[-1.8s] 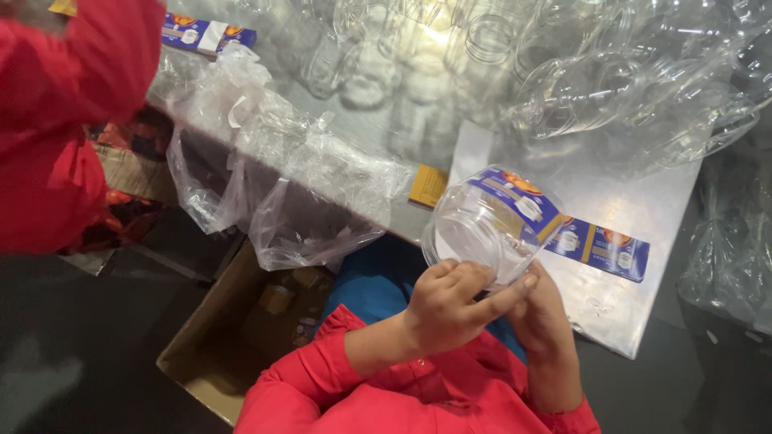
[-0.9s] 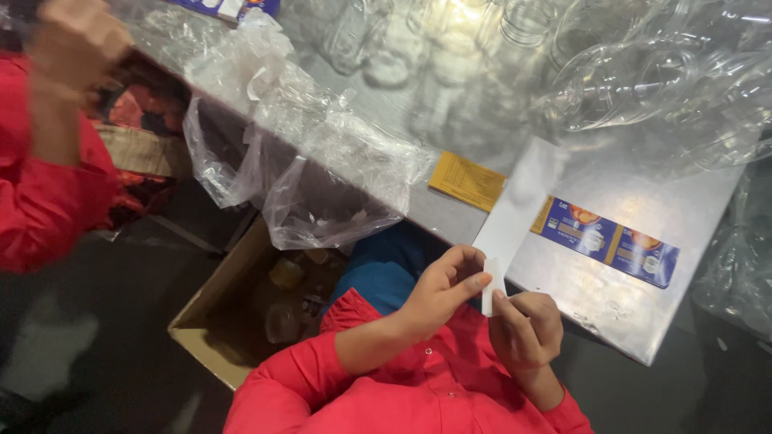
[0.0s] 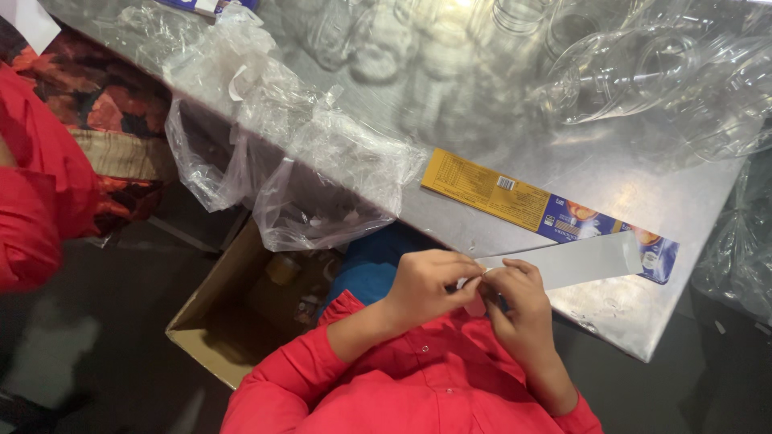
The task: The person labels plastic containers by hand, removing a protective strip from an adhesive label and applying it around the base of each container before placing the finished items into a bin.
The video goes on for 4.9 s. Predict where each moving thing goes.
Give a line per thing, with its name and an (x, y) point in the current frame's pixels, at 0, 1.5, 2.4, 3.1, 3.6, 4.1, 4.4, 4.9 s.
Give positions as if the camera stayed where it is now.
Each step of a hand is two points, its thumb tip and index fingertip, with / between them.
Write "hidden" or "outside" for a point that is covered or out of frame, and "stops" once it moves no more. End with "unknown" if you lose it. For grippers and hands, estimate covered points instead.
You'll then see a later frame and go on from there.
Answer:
purple and yellow label: (555, 265) (598, 278) (515, 312) (514, 313) (493, 296) (494, 315) (533, 270) (586, 368)
small white protective strip: hidden hidden (487, 262) (481, 261) (333, 210) hidden hidden hidden
left hand: (477, 277)/(478, 268) (437, 260)/(443, 247) (478, 272)/(479, 266) (475, 271)/(476, 261) (325, 201)/(324, 201) (493, 296)/(528, 284) (548, 233)/(577, 173) (557, 110)/(596, 96)
right hand: (485, 293)/(485, 283) (743, 326)/(758, 316) (486, 283)/(486, 271) (481, 282)/(482, 269) (510, 287)/(503, 273) (495, 281)/(476, 259) (560, 300)/(561, 273) (595, 385)/(602, 367)

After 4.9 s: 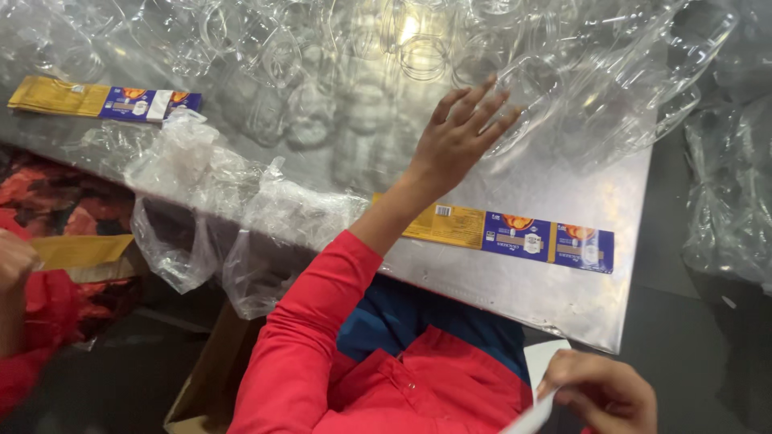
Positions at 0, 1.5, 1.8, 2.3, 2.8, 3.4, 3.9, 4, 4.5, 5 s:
purple and yellow label: (543, 380) (474, 375) (478, 368) (442, 282) (470, 230) (471, 262) (473, 217) (461, 256) hidden hidden
clear plastic jar: (513, 102) (457, 371) (460, 369) (452, 315) (456, 232) (454, 256) (440, 249) (391, 261) (228, 369) hidden
purple and yellow label: hidden hidden hidden hidden hidden (445, 198) (444, 186) (435, 229) (441, 257) (446, 253)
left hand: (474, 129)/(502, 110) (415, 358)/(465, 306) (419, 364)/(470, 306) (400, 300)/(423, 230) (454, 267)/(415, 214) (437, 265)/(434, 229) (459, 311)/(468, 288) (431, 298)/(418, 259) (326, 308)/(297, 277) (415, 294)/(421, 279)
right hand: (556, 396)/(556, 376) (507, 357)/(499, 350) (511, 348)/(504, 340) (500, 358)/(497, 303) (476, 311)/(490, 296) (496, 296)/(501, 284) (490, 292)/(497, 245) (486, 299)/(487, 260) (508, 298)/(509, 299) (425, 333)/(434, 302)

